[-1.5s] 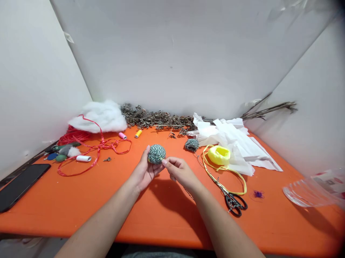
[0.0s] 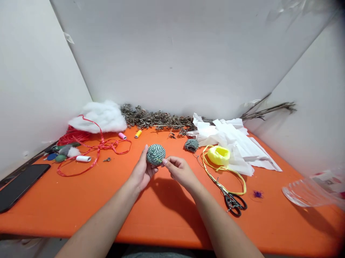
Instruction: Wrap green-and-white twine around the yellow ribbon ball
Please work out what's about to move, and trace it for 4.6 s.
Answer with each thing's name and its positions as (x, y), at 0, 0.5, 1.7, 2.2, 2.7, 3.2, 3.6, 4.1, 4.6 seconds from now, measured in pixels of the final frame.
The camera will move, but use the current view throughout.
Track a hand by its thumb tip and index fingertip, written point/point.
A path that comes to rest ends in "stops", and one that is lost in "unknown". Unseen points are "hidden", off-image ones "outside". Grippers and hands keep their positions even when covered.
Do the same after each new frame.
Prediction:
left hand: (148, 146)/(157, 152) (158, 150)/(158, 152) (162, 157)/(159, 151) (161, 154)/(158, 149) (159, 155)/(159, 149) (153, 151)/(158, 150) (151, 149)/(158, 151) (151, 149)/(159, 153) (155, 149)/(157, 145)

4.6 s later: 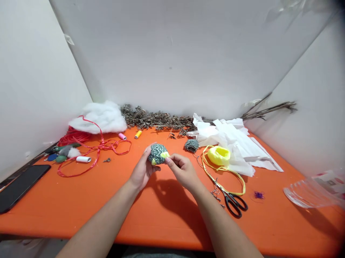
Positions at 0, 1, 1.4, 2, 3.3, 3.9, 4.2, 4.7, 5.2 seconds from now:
left hand: (154, 149)/(156, 145) (155, 151)/(154, 146) (153, 149)/(157, 150) (157, 152)/(162, 153) (155, 150)/(160, 152) (161, 154)/(160, 152) (155, 149)/(157, 151) (150, 146)/(158, 150) (149, 147)/(158, 151)

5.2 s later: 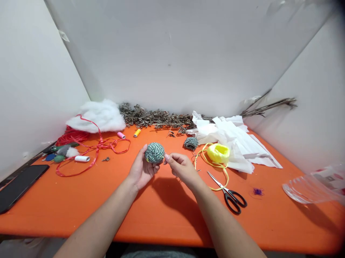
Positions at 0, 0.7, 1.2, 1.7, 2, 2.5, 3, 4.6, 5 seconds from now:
twine-wrapped yellow ribbon ball: (155, 153) (156, 154) (157, 154) (157, 154) (157, 154) (155, 153) (156, 151) (158, 151) (142, 144)
left hand: (148, 145)/(157, 149) (149, 146)/(158, 149) (156, 150)/(158, 150) (157, 149)/(160, 151) (154, 148)/(159, 150) (158, 153)/(158, 152) (155, 151)/(156, 151) (161, 154)/(159, 150) (141, 142)/(143, 143)
right hand: (164, 154)/(165, 165) (162, 156)/(164, 166) (162, 158)/(165, 166) (163, 156)/(164, 165) (163, 157)/(163, 166) (163, 157)/(162, 165) (166, 154)/(166, 160) (161, 158)/(164, 165) (168, 158)/(170, 157)

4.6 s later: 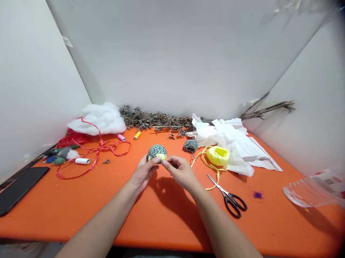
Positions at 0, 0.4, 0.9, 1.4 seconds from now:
twine-wrapped yellow ribbon ball: (157, 154) (142, 147) (110, 141) (96, 143)
yellow ribbon roll: (218, 156) (218, 156) (214, 157) (211, 158)
green-and-white twine strand: (163, 162) (165, 158) (161, 167) (156, 177)
left hand: (161, 157)/(159, 153) (141, 145)/(143, 146) (104, 140)/(110, 139) (89, 141)/(97, 139)
right hand: (161, 161)/(163, 168) (168, 162)/(169, 161) unknown

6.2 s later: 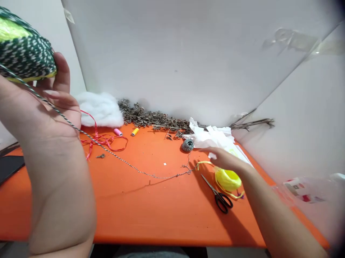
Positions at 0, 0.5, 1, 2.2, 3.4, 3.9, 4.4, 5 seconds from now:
twine-wrapped yellow ribbon ball: hidden hidden hidden (177, 116) (170, 192) (167, 188) (164, 188) (163, 188)
green-and-white twine strand: hidden (134, 146) hidden (192, 130) (182, 198) (181, 196) (179, 194) (177, 195)
right hand: (215, 157)/(203, 149) (213, 154)/(215, 151) (188, 138)/(188, 126) (192, 127)/(188, 129) (182, 197)/(181, 208) (181, 194)/(179, 205) (178, 192)/(176, 201) (176, 193)/(176, 203)

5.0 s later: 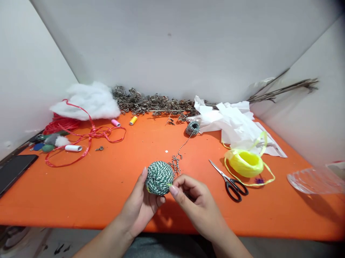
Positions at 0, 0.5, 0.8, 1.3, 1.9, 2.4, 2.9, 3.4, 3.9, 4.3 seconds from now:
left hand: (149, 168)/(163, 170) (147, 167)/(164, 169) (148, 167)/(161, 167) (155, 170)/(160, 165) (150, 168)/(161, 168) (156, 175)/(160, 175) (152, 170)/(160, 173) (151, 171)/(158, 173) (149, 173)/(158, 173) (146, 173)/(159, 172)
right hand: (169, 185)/(172, 196) (167, 185)/(173, 195) (165, 185)/(173, 195) (166, 183)/(168, 192) (170, 181)/(171, 190) (168, 184)/(169, 193) (171, 182)/(173, 191) (175, 182)/(173, 188) (173, 181)/(173, 188) (167, 183)/(168, 191)

